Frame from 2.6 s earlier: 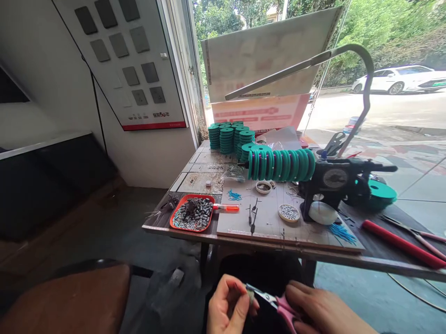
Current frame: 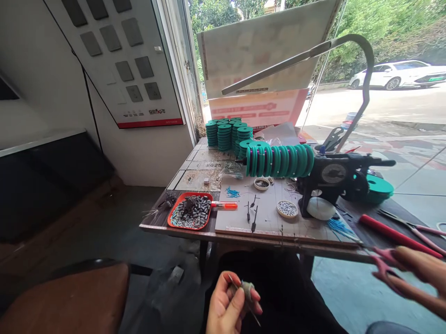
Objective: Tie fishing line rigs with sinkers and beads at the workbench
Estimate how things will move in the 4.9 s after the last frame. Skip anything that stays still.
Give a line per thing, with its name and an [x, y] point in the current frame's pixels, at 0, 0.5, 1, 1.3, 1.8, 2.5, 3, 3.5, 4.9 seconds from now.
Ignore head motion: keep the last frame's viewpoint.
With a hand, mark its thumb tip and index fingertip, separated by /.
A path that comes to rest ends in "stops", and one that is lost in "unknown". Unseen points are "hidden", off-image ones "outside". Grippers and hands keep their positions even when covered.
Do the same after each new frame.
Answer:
fishing line rig with dark sinker: [253, 225] [252, 226] [258, 227] [258, 229] [260, 219] [258, 219] [264, 227] stops
left hand: [250, 289]/[239, 288] [247, 288]/[237, 282] [249, 291]/[237, 271] [249, 296]/[242, 273] [227, 238]/[228, 239] [233, 217]/[237, 213] [258, 270]/[262, 294] [263, 287]/[263, 309] [267, 217]/[272, 229]

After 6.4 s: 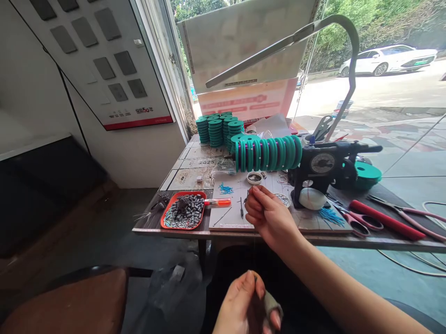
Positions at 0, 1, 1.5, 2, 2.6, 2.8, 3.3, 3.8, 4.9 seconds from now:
fishing line rig with dark sinker: [255, 277] [258, 278] [256, 280] [255, 213] [257, 211] [259, 216] [263, 235] [259, 239] [257, 243]
left hand: [257, 267]/[259, 293] [257, 289]/[259, 301] [253, 291]/[257, 299] [256, 254]/[246, 242] [263, 205]/[263, 214] [264, 213]/[265, 228] [268, 234]/[270, 245] [267, 240]/[266, 250] [261, 240]/[263, 256]

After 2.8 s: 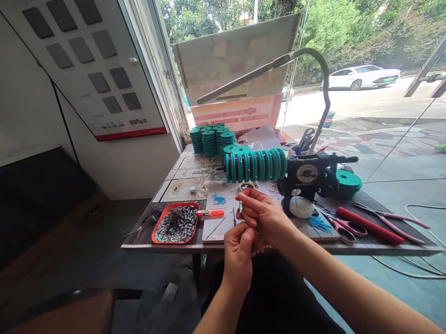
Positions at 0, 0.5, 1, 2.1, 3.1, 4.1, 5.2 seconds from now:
fishing line rig with dark sinker: [251, 229] [255, 249] [251, 253] [250, 257] [251, 260] [248, 261] [255, 236]
left hand: [256, 227]/[258, 241] [260, 248]/[263, 259] [259, 254]/[260, 264] [254, 255]/[257, 271] [256, 261]/[258, 275] [248, 264]/[256, 275] [260, 230]/[260, 237]
right hand: [240, 194]/[244, 200] [246, 201]/[241, 204] [247, 204]/[248, 207] [245, 204]/[247, 207] [247, 203]/[248, 207] [246, 203]/[248, 207] [242, 192]/[246, 194]

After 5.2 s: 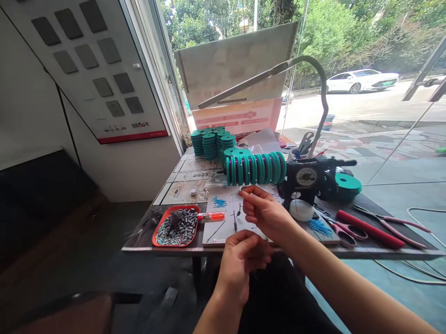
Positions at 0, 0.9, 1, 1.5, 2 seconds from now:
left hand: [261, 232]/[261, 240] [260, 244]/[258, 249] [259, 242]/[258, 247] [266, 276]/[254, 245] [232, 243]/[231, 219]
right hand: [242, 194]/[246, 197] [242, 193]/[248, 196] [242, 191]/[247, 196] [241, 228]/[233, 212] [257, 227]/[247, 208]

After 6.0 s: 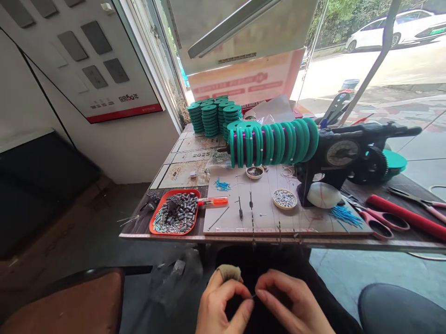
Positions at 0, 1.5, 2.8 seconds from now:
fishing line rig with dark sinker: [254, 247] [254, 247] [250, 228]
small blue tube: [254, 296] [253, 286] hidden
left hand: [254, 301]/[251, 306] [250, 285]/[248, 285] [237, 265]/[234, 234]
right hand: [256, 290]/[256, 302] [256, 280]/[256, 293] [245, 225]/[243, 230]

